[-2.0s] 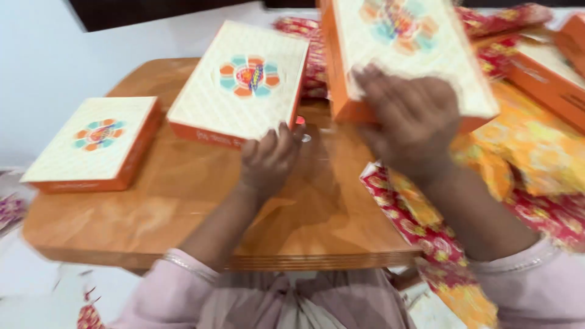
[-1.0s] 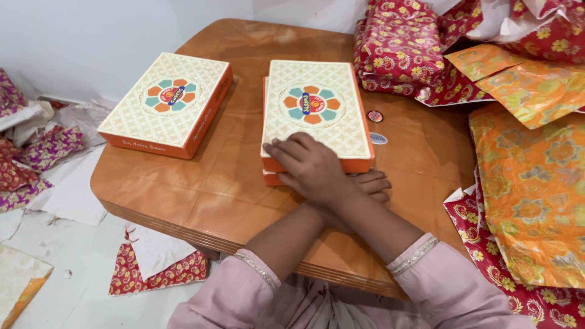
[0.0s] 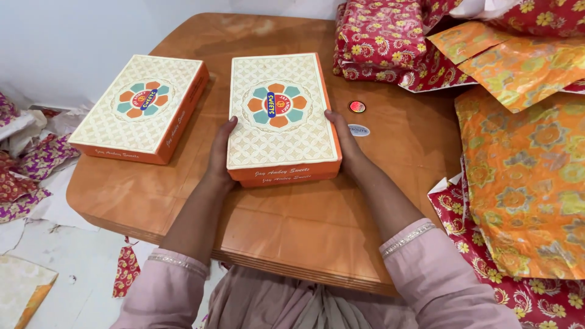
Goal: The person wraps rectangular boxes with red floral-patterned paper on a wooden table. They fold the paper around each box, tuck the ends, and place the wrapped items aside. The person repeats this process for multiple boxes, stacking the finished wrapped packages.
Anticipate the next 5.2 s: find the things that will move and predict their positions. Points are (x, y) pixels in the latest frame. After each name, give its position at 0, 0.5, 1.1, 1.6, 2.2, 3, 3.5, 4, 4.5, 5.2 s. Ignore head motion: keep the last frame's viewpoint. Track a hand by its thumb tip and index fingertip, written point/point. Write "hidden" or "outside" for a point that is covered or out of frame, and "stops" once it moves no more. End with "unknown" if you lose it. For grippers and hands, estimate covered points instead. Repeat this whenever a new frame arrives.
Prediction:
cream and orange sweet box: (287, 177) (287, 179) (284, 181) (156, 118) (125, 142) (167, 153) (165, 152) (142, 135) stops
cream and orange sweet box: (281, 113) (285, 113) (278, 115) (137, 43) (98, 55) (126, 56) (134, 55) (192, 77) stops
left hand: (233, 120)/(256, 118) (243, 119)/(252, 109) (237, 121)/(262, 122) (98, 42)/(140, 46) (57, 76)/(85, 77) (54, 78)/(76, 83) (78, 75)/(99, 80) (142, 63)/(146, 66) (354, 94)/(356, 40) outside
right hand: (328, 113)/(316, 121) (336, 107)/(319, 113) (330, 109)/(313, 112) (221, 36)/(211, 45) (157, 75)/(190, 76) (194, 90)/(211, 93) (194, 88)/(211, 98) (146, 114)/(153, 93) outside outside

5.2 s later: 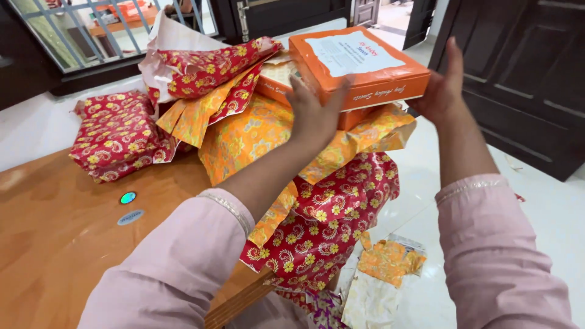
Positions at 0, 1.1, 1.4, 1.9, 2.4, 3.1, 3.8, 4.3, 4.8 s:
orange sweet box with white label: (356, 64) (119, 113) (85, 208) (56, 241) (62, 238) outside outside outside outside
cream and orange sweet box: (306, 91) (138, 163) (18, 221) (112, 292) (120, 286) (74, 289) outside outside outside
left hand: (351, 78)/(286, 73) (25, 118)/(82, 108) (31, 265)/(52, 253) (52, 312)/(30, 285) (32, 314)/(34, 293) outside outside outside outside
right hand: (453, 43)/(402, 63) (194, 89)/(194, 83) (149, 197)/(143, 189) (128, 211)/(112, 203) (129, 208)/(113, 205) (78, 202)/(64, 208) outside outside outside

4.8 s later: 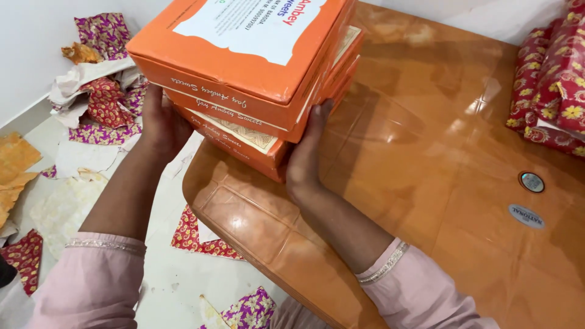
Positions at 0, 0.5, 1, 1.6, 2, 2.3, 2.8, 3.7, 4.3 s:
orange sweet box with white label: (247, 46) (250, 51) (256, 45) (259, 37) (258, 40) (257, 37) (256, 35) (235, 32) (235, 32)
cream and orange sweet box: (245, 114) (238, 122) (237, 128) (258, 129) (239, 124) (237, 118) (243, 118) (250, 129) (250, 129)
left hand: (152, 72)/(200, 67) (117, 47)/(172, 27) (112, 37)/(179, 23) (105, 15)/(183, 14) (106, 20)/(180, 17) (101, 22)/(183, 16) (104, 22)/(183, 16) (167, 73)/(206, 67) (173, 78)/(208, 75)
right hand: (319, 112)/(324, 100) (311, 116)/(322, 84) (261, 155)/(300, 111) (307, 125)/(342, 83) (268, 104)/(321, 59) (228, 129)/(322, 57) (242, 122)/(327, 53) (312, 103)/(330, 95) (315, 103)/(334, 95)

